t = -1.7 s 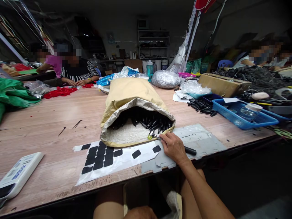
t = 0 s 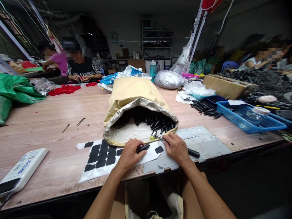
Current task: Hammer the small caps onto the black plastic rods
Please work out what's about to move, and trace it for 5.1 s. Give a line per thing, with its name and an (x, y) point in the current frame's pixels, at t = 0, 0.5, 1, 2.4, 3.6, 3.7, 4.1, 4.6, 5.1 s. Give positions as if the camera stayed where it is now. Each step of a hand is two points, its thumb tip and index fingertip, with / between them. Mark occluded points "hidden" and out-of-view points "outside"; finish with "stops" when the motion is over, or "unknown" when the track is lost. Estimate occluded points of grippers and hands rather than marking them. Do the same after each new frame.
small mallet with yellow tip and black handle: (175, 145) (171, 148) (165, 157) (168, 156) (169, 157) (168, 157) (174, 155) (174, 153) (174, 152)
left hand: (145, 151)/(144, 147) (143, 151)/(143, 148) (143, 151)/(144, 147) (143, 151)/(143, 148) (143, 150)/(144, 147) (143, 150)/(144, 147) (144, 148)/(144, 147) (143, 147)/(144, 148) (140, 146)/(142, 149)
right hand: (165, 141)/(162, 137) (164, 143)/(159, 136) (159, 152)/(151, 143) (163, 152)/(155, 142) (163, 151)/(157, 144) (163, 151)/(158, 144) (167, 147)/(161, 141) (147, 151)/(147, 144) (142, 149)/(146, 151)

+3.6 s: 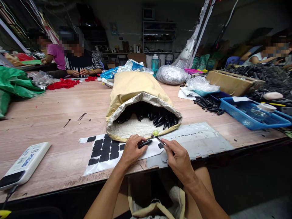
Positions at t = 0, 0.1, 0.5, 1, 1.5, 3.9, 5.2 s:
small mallet with yellow tip and black handle: (172, 152) (171, 152) (177, 150) (177, 148) stops
right hand: (167, 146)/(161, 139) (167, 146)/(161, 139) (170, 143)/(165, 136) (151, 146)/(151, 139) (145, 144)/(149, 146) (174, 133)/(174, 137) (175, 133)/(175, 136)

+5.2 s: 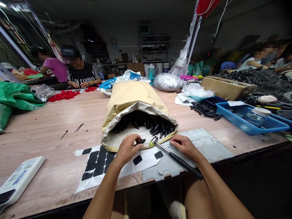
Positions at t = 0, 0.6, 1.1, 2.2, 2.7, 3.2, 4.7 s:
small mallet with yellow tip and black handle: (175, 157) (175, 157) (170, 157) (161, 166) (163, 167) (175, 155) (174, 155)
black plastic rod: (140, 142) (139, 153) (140, 154) (140, 154) (139, 154) (139, 153) (144, 156)
left hand: (141, 143)/(141, 141) (141, 155)/(142, 151) (141, 157)/(142, 152) (140, 157)/(140, 145) (140, 157)/(141, 148) (140, 155)/(142, 153) (143, 153)/(145, 156)
right hand: (171, 142)/(172, 145) (169, 146)/(170, 147) (163, 152)/(166, 155) (157, 162)/(150, 151) (160, 161)/(152, 151) (170, 150)/(164, 143) (147, 159)/(149, 159)

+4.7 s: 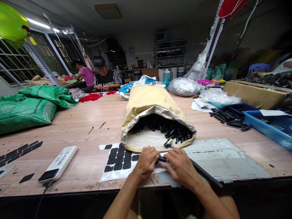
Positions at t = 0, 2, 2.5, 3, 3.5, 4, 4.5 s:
black plastic rod: hidden hidden hidden hidden hidden (148, 130) (160, 160)
right hand: (163, 162)/(165, 162) (172, 156)/(171, 156) (172, 156)/(170, 156) (172, 156)/(170, 156) (172, 156)/(171, 156) (172, 156)/(172, 157) (177, 153)/(175, 154)

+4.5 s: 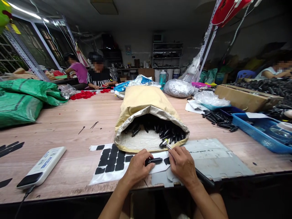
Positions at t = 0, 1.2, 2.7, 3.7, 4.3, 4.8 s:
small mallet with yellow tip and black handle: (186, 163) (178, 179) (192, 167) stops
black plastic rod: (136, 132) (136, 132) (136, 132) (136, 132) (143, 138) (151, 144)
left hand: (153, 164)/(154, 161) (153, 162)/(154, 160) (150, 162)/(151, 157) outside/(171, 203) (143, 135)/(142, 134) (149, 147)/(148, 145)
right hand: (171, 153)/(169, 154) (169, 168)/(159, 157) (179, 156)/(176, 152) stops

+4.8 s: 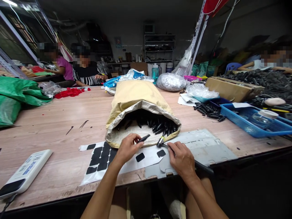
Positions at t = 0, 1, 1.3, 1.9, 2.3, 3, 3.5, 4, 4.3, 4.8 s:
small mallet with yellow tip and black handle: (185, 157) (173, 162) (168, 167) (168, 168) (168, 166) (182, 156) stops
black plastic rod: (143, 139) (146, 152) (143, 152) (143, 152) (144, 152) (146, 151) (147, 150) (148, 152) (160, 202) hidden
left hand: (142, 142)/(141, 140) (146, 155)/(147, 151) (145, 155)/(146, 153) (146, 155)/(145, 153) (146, 155)/(145, 153) (145, 155)/(146, 151) (145, 151)/(147, 151) (146, 151)/(147, 155) (161, 206)/(160, 209) (166, 206)/(168, 200)
right hand: (171, 148)/(168, 144) (163, 152)/(157, 145) (157, 156)/(151, 149) (157, 156)/(150, 149) (157, 154)/(149, 147) (169, 145)/(164, 141) stops

